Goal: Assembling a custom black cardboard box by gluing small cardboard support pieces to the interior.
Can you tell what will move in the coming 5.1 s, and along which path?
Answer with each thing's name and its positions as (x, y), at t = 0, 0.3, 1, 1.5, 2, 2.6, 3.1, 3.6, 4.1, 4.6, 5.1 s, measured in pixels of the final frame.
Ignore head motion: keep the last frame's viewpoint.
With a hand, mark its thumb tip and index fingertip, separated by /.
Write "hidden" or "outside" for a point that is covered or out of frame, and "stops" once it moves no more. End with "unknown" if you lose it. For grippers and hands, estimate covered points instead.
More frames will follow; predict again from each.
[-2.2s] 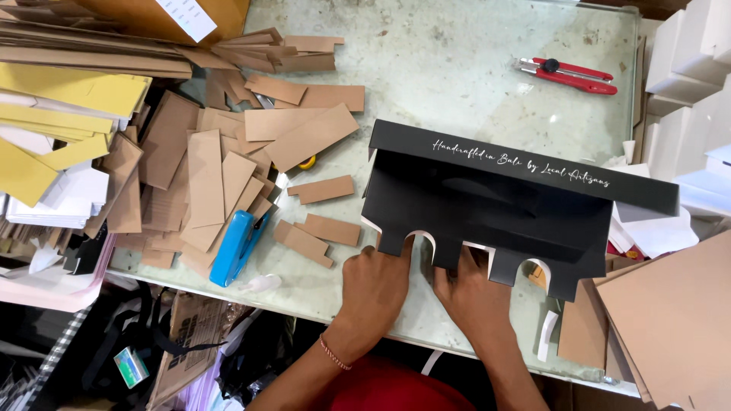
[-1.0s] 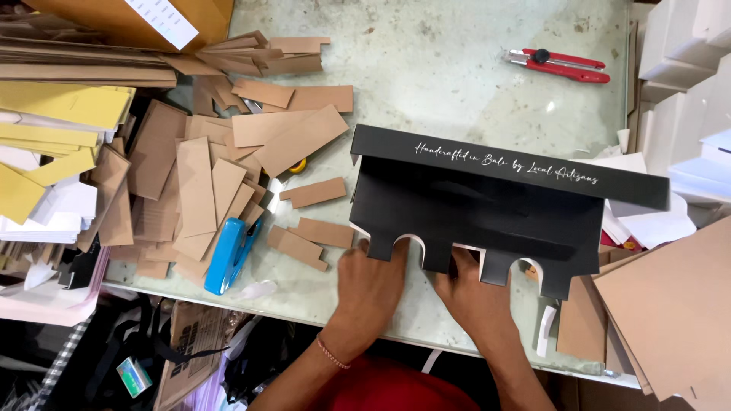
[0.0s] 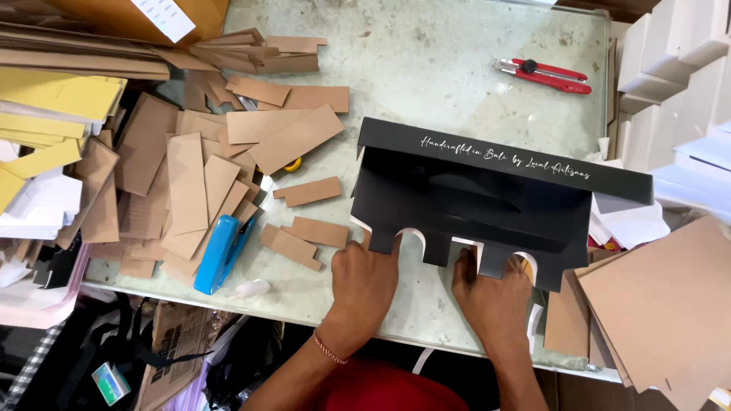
small white glue bottle: (250, 289) (250, 289) (250, 289) (250, 289) (250, 289) (329, 281) hidden hidden hidden (332, 241) (305, 255)
notched brown cardboard strip: (290, 247) (290, 247) (290, 247) (290, 247) (290, 247) (369, 274) (386, 271) stops
left hand: (387, 249)/(399, 234) (394, 256)/(406, 247) (390, 257)/(412, 227) (385, 260)/(406, 228) (283, 324)/(225, 336) (332, 292)/(324, 265) (394, 238)/(369, 252) (366, 252)/(361, 251) (399, 233)/(370, 258) (347, 232)/(338, 222) (352, 218)/(346, 219)
right hand: (469, 254)/(472, 259) (465, 252)/(468, 248) (467, 245)/(462, 252) (461, 252)/(468, 242) (300, 268)/(308, 251) (404, 290)/(422, 264) (449, 259)/(459, 239) (450, 256)/(458, 249) (450, 258)/(458, 243) (447, 260)/(456, 235) (443, 264)/(457, 236)

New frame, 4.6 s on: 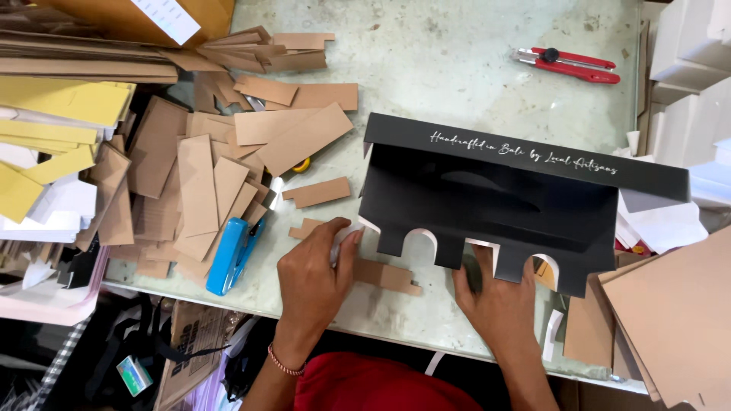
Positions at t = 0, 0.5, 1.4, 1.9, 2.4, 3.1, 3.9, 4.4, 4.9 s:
small white glue bottle: (342, 242) (314, 257) (269, 283) stops
notched brown cardboard strip: (384, 275) (384, 275) (377, 275) (404, 278) (373, 274) (365, 224) (371, 209) (361, 209) (357, 211)
left hand: (355, 235)/(347, 224) (360, 220)/(355, 221) (278, 284)/(264, 266) (331, 334)/(292, 335) (384, 272)/(371, 276) (361, 248)/(360, 227) (370, 244)/(369, 226) stops
right hand: (460, 262)/(470, 236) (456, 266)/(471, 237) (397, 286)/(397, 272) (420, 294)/(437, 277) (395, 300)/(404, 292) (430, 233)/(432, 256) (444, 252)/(436, 259) (435, 249)/(431, 270) (423, 248)/(423, 270)

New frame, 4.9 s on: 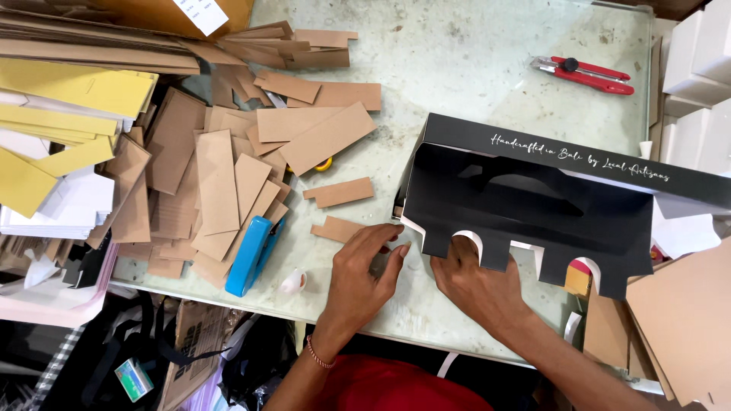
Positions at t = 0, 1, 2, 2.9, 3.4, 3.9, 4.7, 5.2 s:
black cardboard box: (533, 205) (536, 207) (531, 204) (524, 200) (523, 221) (515, 223) (517, 221) (519, 217)
left hand: (403, 243)/(404, 226) (414, 253)/(420, 235) (424, 248)/(443, 238) (399, 250)/(411, 236) (419, 257)/(435, 274) (419, 249)/(422, 258) (443, 226)/(438, 198) (433, 241)/(436, 204)
right hand: (453, 249)/(453, 271) (445, 248)/(446, 262) (466, 267)/(474, 263) (473, 266)/(484, 254) (482, 268)/(480, 251) (501, 273)/(483, 268) (497, 277)/(485, 259) (490, 264)/(482, 254)

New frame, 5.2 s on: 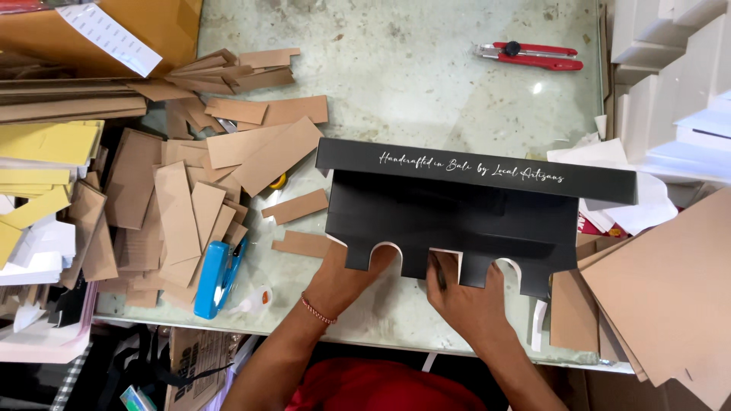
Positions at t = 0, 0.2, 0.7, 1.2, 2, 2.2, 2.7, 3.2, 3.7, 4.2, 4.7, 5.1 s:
small white glue bottle: (257, 300) (257, 300) (257, 300) (257, 300) (257, 300) (257, 300) (260, 298) (357, 267) (351, 256) (346, 255) (384, 251) (355, 269)
notched brown cardboard strip: (304, 244) (304, 244) (304, 244) (304, 244) (304, 244) (304, 244) (334, 272) (398, 251) stops
left hand: (386, 247)/(384, 210) (368, 251)/(376, 231) (355, 250)/(371, 257) (381, 259)/(396, 240) (352, 294)/(348, 285) (276, 344)/(221, 360) (258, 309)/(249, 296) (365, 271)/(356, 251) (352, 261)/(348, 256) (351, 251)/(345, 248) (386, 252)/(377, 259) (356, 262)/(351, 260)
right hand: (445, 263)/(436, 254) (438, 260)/(435, 246) (436, 264)/(436, 244) (437, 262)/(436, 244) (434, 262)/(441, 257) (405, 270)/(401, 262) (346, 298)/(349, 280) (431, 273)/(442, 268) (433, 271)/(436, 245) stops

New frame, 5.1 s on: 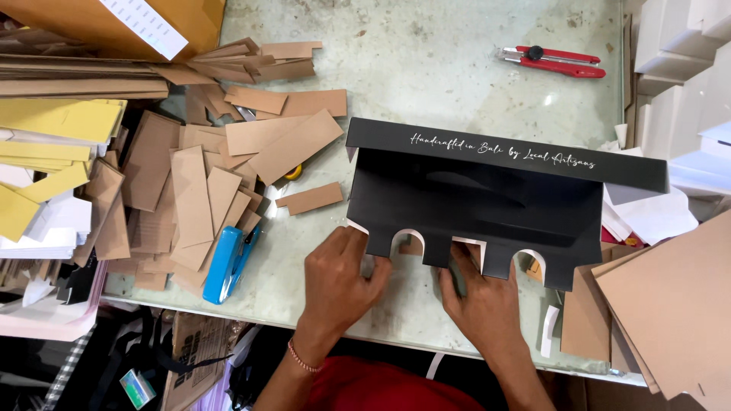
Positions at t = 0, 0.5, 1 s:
small white glue bottle: (367, 263) (343, 242) (289, 255)
left hand: (371, 254)/(366, 252) (344, 241)/(342, 225) (290, 263)/(278, 248)
right hand: (447, 266)/(449, 242) (441, 265)/(448, 245) (431, 283)/(432, 272)

